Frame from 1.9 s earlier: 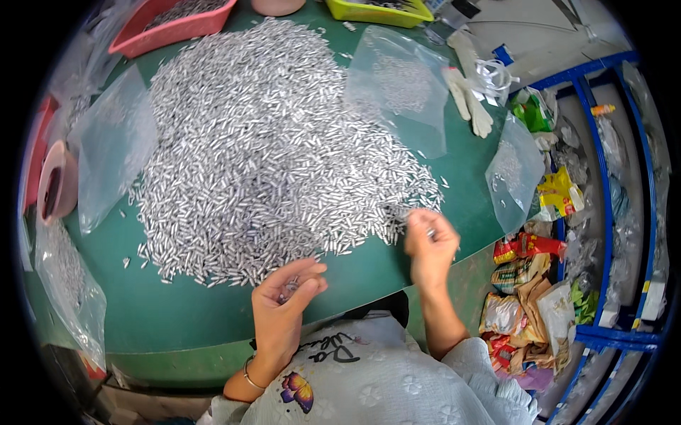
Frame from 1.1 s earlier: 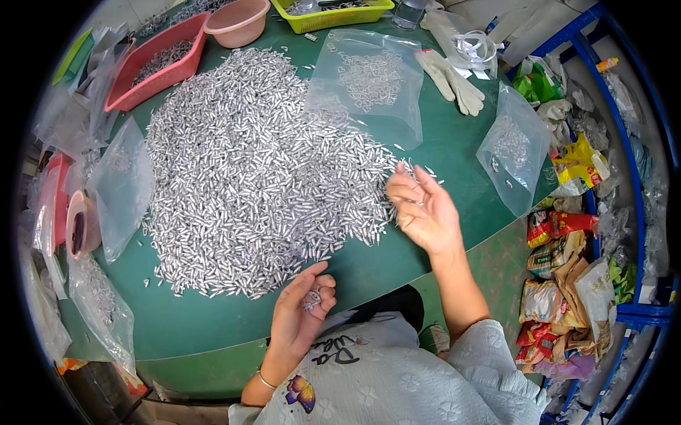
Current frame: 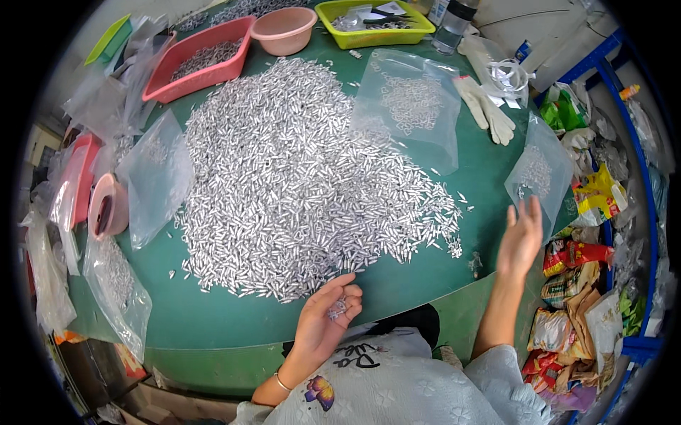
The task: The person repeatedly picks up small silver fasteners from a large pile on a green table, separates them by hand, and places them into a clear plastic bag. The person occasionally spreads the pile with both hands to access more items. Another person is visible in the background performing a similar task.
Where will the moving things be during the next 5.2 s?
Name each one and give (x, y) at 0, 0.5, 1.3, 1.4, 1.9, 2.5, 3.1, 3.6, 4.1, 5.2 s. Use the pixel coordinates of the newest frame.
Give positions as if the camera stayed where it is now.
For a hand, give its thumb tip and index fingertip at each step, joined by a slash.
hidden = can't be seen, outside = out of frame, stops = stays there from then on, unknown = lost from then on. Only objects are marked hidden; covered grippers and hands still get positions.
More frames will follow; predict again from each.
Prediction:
left hand: (339, 288)/(351, 275) (344, 294)/(355, 274) (349, 305)/(362, 295) (344, 306)/(357, 297) (334, 305)/(348, 295) (321, 301)/(335, 291) (297, 292)/(311, 278) (303, 293)/(319, 283) (302, 292)/(317, 281) (298, 280)/(314, 269)
right hand: (524, 210)/(535, 197) (404, 207)/(408, 199) (320, 264)/(315, 250) (319, 267)/(315, 254) (321, 248)/(318, 244) (291, 241)/(292, 234) (283, 243)/(278, 216) (287, 195)/(286, 194) (279, 167)/(288, 155) (278, 119)/(265, 135)

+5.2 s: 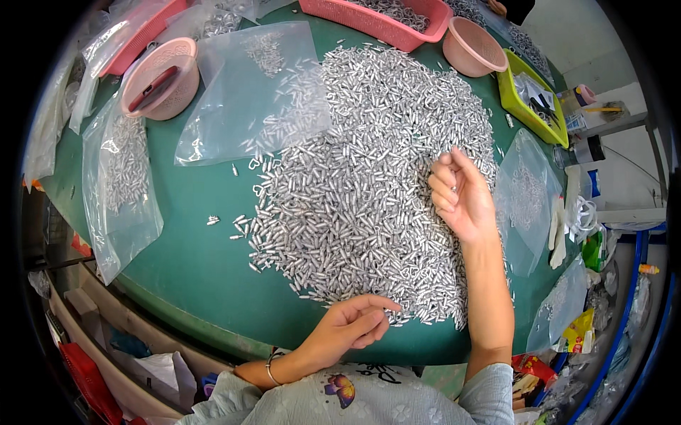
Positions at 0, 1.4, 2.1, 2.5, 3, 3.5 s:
right hand: (454, 148)/(431, 151) (358, 179)/(367, 184) (504, 156)/(498, 160) (490, 151)/(491, 149) (478, 150)/(478, 144) (427, 173)/(422, 164)

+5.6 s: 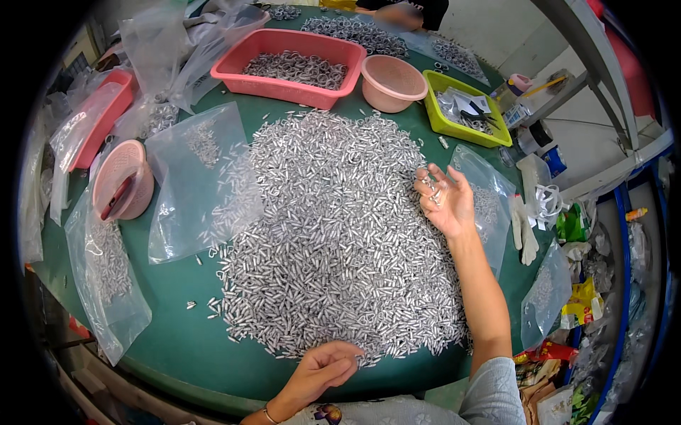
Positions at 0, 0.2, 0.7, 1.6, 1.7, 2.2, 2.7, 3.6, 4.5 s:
handful of silver hook fasteners: (433, 191) (431, 191) (426, 192) (406, 190) (403, 189) (393, 188) (407, 182) (434, 208) (394, 240)
right hand: (446, 162)/(431, 170) (406, 187)/(410, 192) (436, 170)/(425, 176) (395, 188)/(391, 185) (389, 193)/(385, 188) (392, 194)/(387, 191) (397, 195)/(395, 189) (441, 183)/(436, 188) (383, 248)/(386, 238)

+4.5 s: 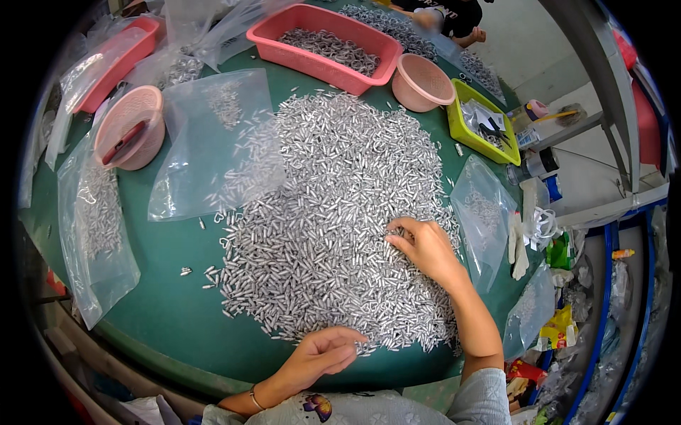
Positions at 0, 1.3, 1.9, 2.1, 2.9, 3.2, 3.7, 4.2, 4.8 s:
handful of silver hook fasteners: (402, 233) (429, 219) (427, 209) (427, 205) (407, 200) (406, 205) (383, 208) (420, 166) (407, 156)
right hand: (390, 240)/(394, 230) (431, 209)/(425, 204) (401, 202)/(395, 199) (433, 182)/(419, 179) (410, 182)/(402, 186) (407, 186)/(402, 193) (370, 210)/(370, 202) (420, 143)/(414, 148) (390, 157)/(392, 150)

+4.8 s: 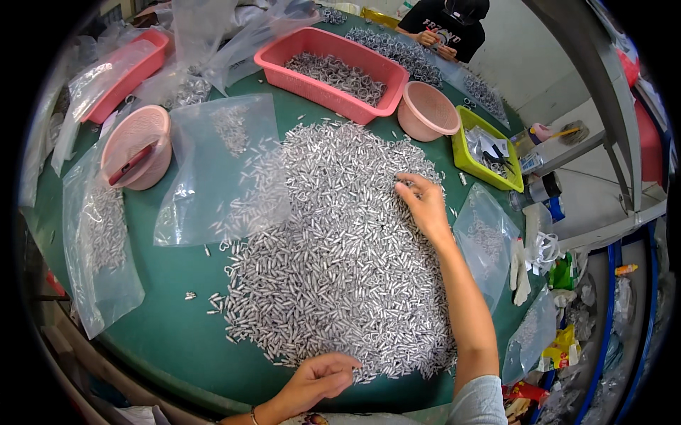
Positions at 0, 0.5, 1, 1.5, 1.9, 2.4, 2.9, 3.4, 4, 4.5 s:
handful of silver hook fasteners: (412, 188) (406, 217) (421, 218) (411, 211) (423, 219) (441, 298) (490, 365) hidden hidden hidden
left hand: (346, 376)/(359, 364) (347, 374)/(360, 365) (347, 374)/(361, 363) (346, 373)/(359, 365) (345, 372)/(359, 363) (335, 366)/(355, 361) (322, 362)/(339, 354) (341, 380)/(356, 372) (358, 395)/(369, 380) (329, 381)/(363, 374)
right hand: (395, 188)/(398, 181) (391, 214)/(392, 209) (406, 224)/(409, 222) (404, 215)/(403, 207) (412, 220)/(412, 220) (451, 263)/(436, 274) (499, 348)/(496, 350) (518, 325)/(528, 318) (396, 370)/(405, 355) (374, 362)/(376, 351)

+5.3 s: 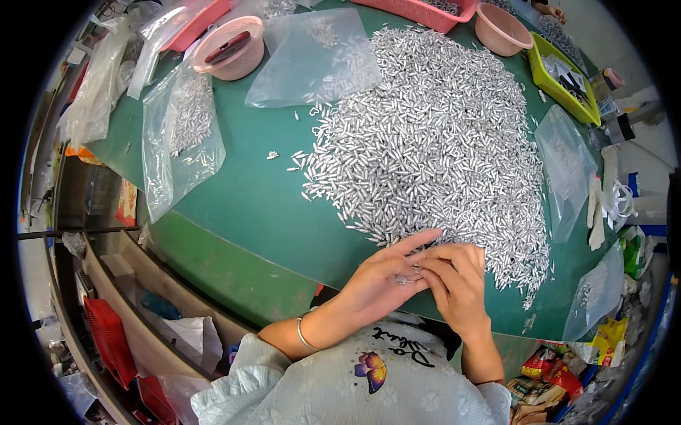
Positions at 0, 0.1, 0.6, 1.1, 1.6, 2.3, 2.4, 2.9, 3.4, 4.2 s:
bunch of small grey metal bits: (406, 276) (412, 275) (385, 273) (370, 266) (373, 265) (376, 263) (377, 263) (345, 224) (348, 240) (340, 239)
left hand: (414, 272)/(436, 234) (419, 274)/(440, 233) (398, 252)/(416, 237) (383, 244)/(403, 239) (386, 239)/(407, 234) (388, 243)/(405, 230) (388, 246)/(403, 228) (343, 203)/(363, 191) (352, 224)/(368, 208) (349, 232)/(359, 207)
right hand: (424, 275)/(424, 261) (429, 273)/(430, 262) (441, 221)/(442, 207) (427, 189)/(423, 183) (434, 192)/(434, 185) (393, 175)/(389, 156) (371, 159)/(366, 144) (364, 190)/(362, 176) (388, 194)/(379, 172) (398, 193)/(387, 177)

